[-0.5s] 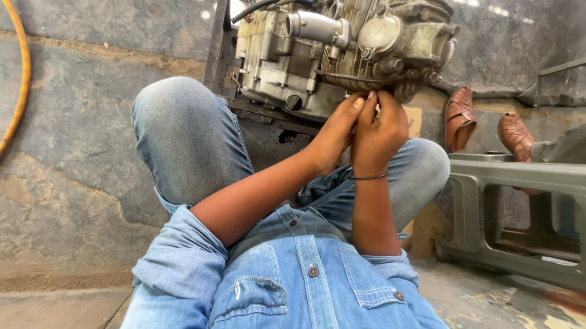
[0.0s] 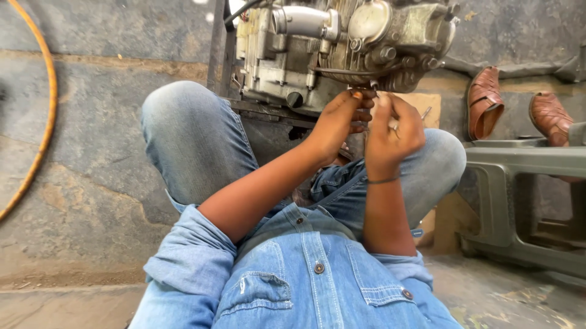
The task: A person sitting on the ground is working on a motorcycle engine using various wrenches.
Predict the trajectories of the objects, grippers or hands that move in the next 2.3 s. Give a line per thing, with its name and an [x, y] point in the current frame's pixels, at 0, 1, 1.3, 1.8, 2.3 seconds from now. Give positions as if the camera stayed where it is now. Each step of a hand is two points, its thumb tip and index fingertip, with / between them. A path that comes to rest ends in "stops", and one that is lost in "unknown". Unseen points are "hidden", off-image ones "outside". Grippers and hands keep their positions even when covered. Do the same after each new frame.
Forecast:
left hand: [357, 91]/[373, 95] [369, 87]/[377, 101] [372, 91]/[373, 109] [379, 98]/[373, 113] [364, 94]/[373, 111]
right hand: [384, 97]/[386, 96] [397, 108]/[387, 105] [389, 111]/[378, 110] [386, 111]/[376, 110] [385, 116]/[374, 112]

